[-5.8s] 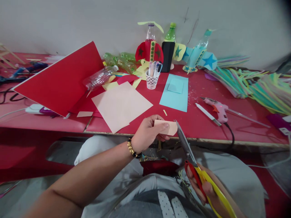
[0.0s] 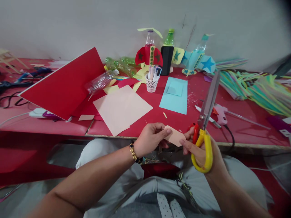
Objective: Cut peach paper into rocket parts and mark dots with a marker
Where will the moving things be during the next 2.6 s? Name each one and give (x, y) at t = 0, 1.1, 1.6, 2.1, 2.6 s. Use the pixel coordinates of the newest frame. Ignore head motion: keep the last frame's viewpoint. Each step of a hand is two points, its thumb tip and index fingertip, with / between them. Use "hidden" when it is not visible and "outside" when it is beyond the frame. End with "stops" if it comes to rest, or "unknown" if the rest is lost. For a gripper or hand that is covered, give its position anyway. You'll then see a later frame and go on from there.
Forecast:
scissors with yellow and red handles: (203, 126) (208, 123) (202, 124) (206, 126) (207, 126)
right hand: (181, 139)/(189, 136) (184, 135)/(194, 132) (177, 140)/(190, 132) (179, 140)/(193, 131) (180, 140)/(194, 132)

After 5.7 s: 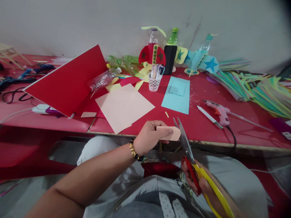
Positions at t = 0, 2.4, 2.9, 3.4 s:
scissors with yellow and red handles: hidden hidden (193, 163) (187, 158)
small peach paper strip: (169, 133) (168, 142) (165, 127) (165, 127)
left hand: (175, 130)/(168, 134) (175, 142)/(169, 142) (170, 123)/(165, 128) (170, 123)/(164, 128)

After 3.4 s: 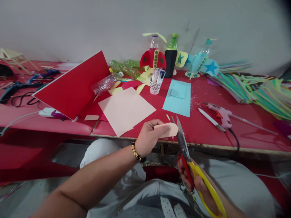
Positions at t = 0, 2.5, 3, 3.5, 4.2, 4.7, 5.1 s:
scissors with yellow and red handles: (189, 162) hidden hidden (210, 173) (201, 124) (206, 114) (203, 109)
small peach paper strip: (166, 130) (169, 138) (169, 139) (169, 140) (172, 137) (178, 131) (175, 127)
left hand: (171, 126)/(166, 131) (174, 136)/(167, 138) (175, 138)/(168, 138) (174, 138)/(167, 139) (177, 134)/(169, 138) (175, 133)/(169, 136) (173, 131)/(165, 135)

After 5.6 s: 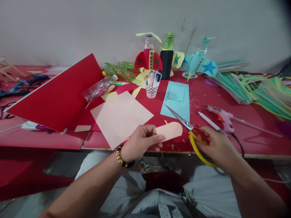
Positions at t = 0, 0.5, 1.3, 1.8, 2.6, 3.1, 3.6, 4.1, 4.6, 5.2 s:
scissors with yellow and red handles: (193, 130) (164, 131) (166, 129) stops
small peach paper strip: (169, 131) (167, 129) (175, 134) (176, 134) (175, 130) (170, 125) (170, 126) (172, 129) (179, 138) (173, 137)
small peach paper strip: hidden hidden hidden hidden (190, 146) (181, 147) (182, 148) (186, 154) (184, 163) (180, 171)
left hand: (166, 138)/(158, 141) (165, 135)/(158, 139) (173, 139)/(171, 135) (172, 140)/(169, 125) (171, 138)/(168, 122) (167, 133)/(162, 118) (168, 134)/(164, 119) (170, 137)/(167, 122) (176, 147)/(173, 127) (174, 143)/(171, 120)
right hand: (191, 140)/(194, 135) (173, 135)/(169, 128) (183, 131)/(181, 131) (183, 131)/(181, 131) (201, 137)/(204, 141) (194, 147)/(196, 149) (195, 147)/(198, 150) (201, 148)/(205, 153) (195, 156)/(199, 158) (191, 168)/(195, 167)

